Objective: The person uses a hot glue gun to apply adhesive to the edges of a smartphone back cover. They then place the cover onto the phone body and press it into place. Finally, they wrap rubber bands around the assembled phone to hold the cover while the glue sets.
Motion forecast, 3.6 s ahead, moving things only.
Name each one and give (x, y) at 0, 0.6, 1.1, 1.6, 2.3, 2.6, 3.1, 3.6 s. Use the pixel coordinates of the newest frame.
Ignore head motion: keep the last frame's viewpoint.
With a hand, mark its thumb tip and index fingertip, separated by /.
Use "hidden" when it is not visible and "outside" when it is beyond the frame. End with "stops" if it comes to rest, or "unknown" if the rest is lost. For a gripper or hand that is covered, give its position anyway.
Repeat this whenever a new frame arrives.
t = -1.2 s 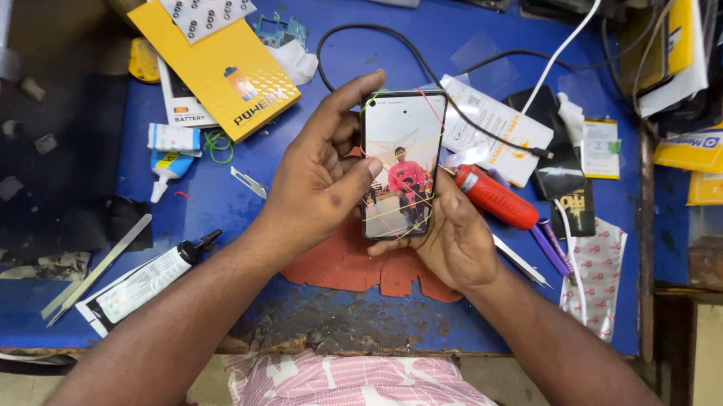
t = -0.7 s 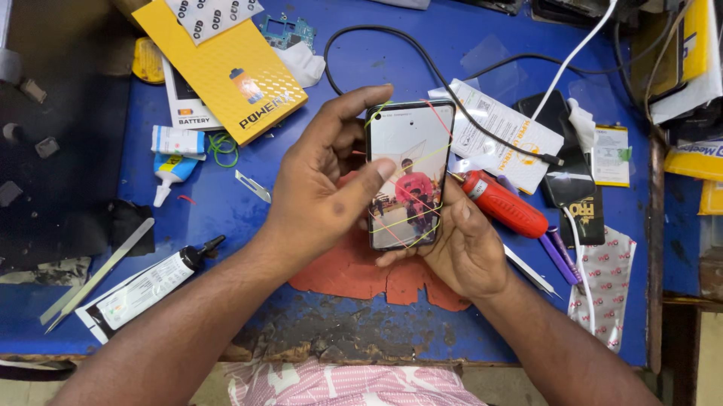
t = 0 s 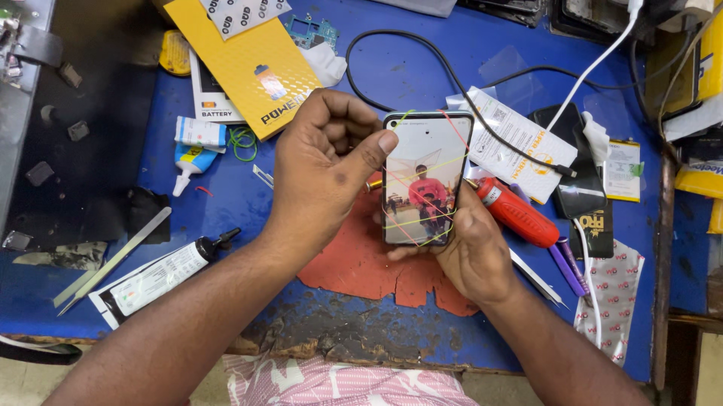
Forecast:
smartphone wrapped in rubber bands: (425, 178) (424, 183) (436, 181) (442, 172) (438, 177) (443, 163) (427, 162) (441, 162)
left hand: (390, 137)/(376, 120) (383, 142)/(368, 138) (417, 199)/(410, 175) (402, 160)/(391, 151) (399, 154)/(405, 163) (397, 153)/(406, 129) (422, 212)/(420, 104) (420, 189)/(412, 92)
right hand: (465, 213)/(419, 171) (432, 224)/(423, 183) (438, 216)/(433, 182) (451, 202)/(439, 163) (450, 207)/(428, 176) (447, 209)/(436, 162) (423, 223)/(516, 133) (476, 208)/(432, 161)

